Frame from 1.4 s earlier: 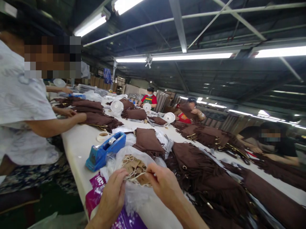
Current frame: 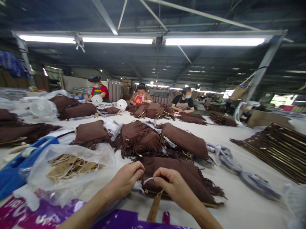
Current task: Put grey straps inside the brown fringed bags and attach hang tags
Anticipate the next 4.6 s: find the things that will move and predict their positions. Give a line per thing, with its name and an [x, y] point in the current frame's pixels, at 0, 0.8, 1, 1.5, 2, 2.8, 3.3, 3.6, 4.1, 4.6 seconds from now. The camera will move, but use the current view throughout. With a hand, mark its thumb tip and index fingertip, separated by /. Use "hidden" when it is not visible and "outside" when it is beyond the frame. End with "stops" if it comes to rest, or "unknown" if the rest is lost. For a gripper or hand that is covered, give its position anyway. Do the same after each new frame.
brown paper hang tag: [154, 207] [157, 208] [157, 208] [155, 206] [156, 210] [154, 206] [155, 204] [152, 197] stops
left hand: [142, 172]/[144, 178] [146, 178]/[143, 187] [146, 176]/[143, 181] [141, 179]/[137, 183] [136, 190]/[137, 189] [138, 188]/[137, 190] [136, 185]/[136, 187] [135, 184]/[135, 186] [135, 182]/[135, 184] [137, 182]/[135, 184]
right hand: [153, 179]/[154, 186] [149, 180]/[147, 186] [148, 177]/[146, 183] [144, 180]/[143, 185] [149, 184]/[147, 190] [148, 183]/[144, 188] [145, 180]/[141, 182] [145, 179]/[142, 183] [143, 178]/[141, 181] [142, 178]/[139, 180]

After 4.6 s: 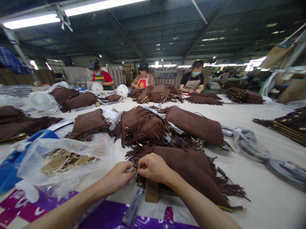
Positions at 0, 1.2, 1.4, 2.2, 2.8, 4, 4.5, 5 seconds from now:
brown paper hang tag: [152, 190] [152, 197] [151, 199] [150, 199] [149, 195] [142, 181] [141, 179] [137, 171]
left hand: [135, 175]/[132, 177] [134, 181]/[130, 185] [134, 179]/[132, 183] [131, 180]/[139, 169] [135, 175]/[132, 177] [133, 166]/[130, 162] [131, 171]/[129, 172] [131, 168]/[134, 157]
right hand: [141, 170]/[138, 172] [140, 176]/[134, 176] [138, 177]/[132, 173] [134, 170]/[132, 173] [136, 165]/[135, 170] [136, 170]/[138, 177] [136, 169]/[138, 173] [139, 172]/[138, 170]

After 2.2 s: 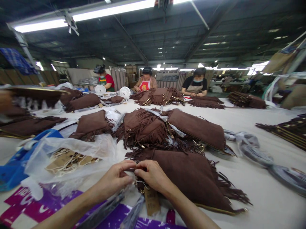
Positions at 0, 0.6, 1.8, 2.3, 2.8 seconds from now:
brown paper hang tag: [152, 201] [151, 197] [144, 182] [144, 181] [140, 172]
left hand: [134, 181]/[141, 170] [137, 176]/[134, 178] [136, 167]/[133, 163] [134, 172]/[132, 173] [134, 169]/[137, 159]
right hand: [137, 171]/[134, 174] [139, 166]/[137, 171] [138, 171]/[140, 178] [138, 171]/[140, 174] [142, 173]/[141, 171]

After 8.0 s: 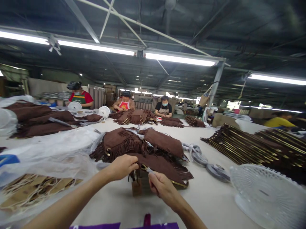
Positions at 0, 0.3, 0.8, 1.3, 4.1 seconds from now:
brown fringed bag: [158, 169] [154, 170] [151, 176] [154, 177] hidden
coiled grey strap: [218, 172] [218, 172] [218, 172] [218, 172] [196, 157]
left hand: [137, 164]/[133, 170] [122, 174]/[120, 179] [136, 188]/[137, 188] [135, 176]/[133, 181] unknown
right hand: [149, 172]/[152, 187] [189, 192]/[191, 201] [173, 197]/[169, 192] [156, 196]/[148, 194] [194, 165]/[194, 157]

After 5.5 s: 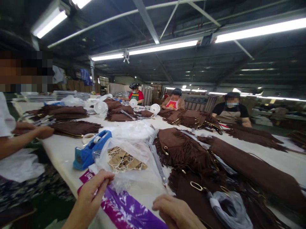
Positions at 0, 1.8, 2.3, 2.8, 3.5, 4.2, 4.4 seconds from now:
coiled grey strap: [229, 210] [229, 210] [229, 210] [229, 210] [235, 200] [239, 204] [239, 206]

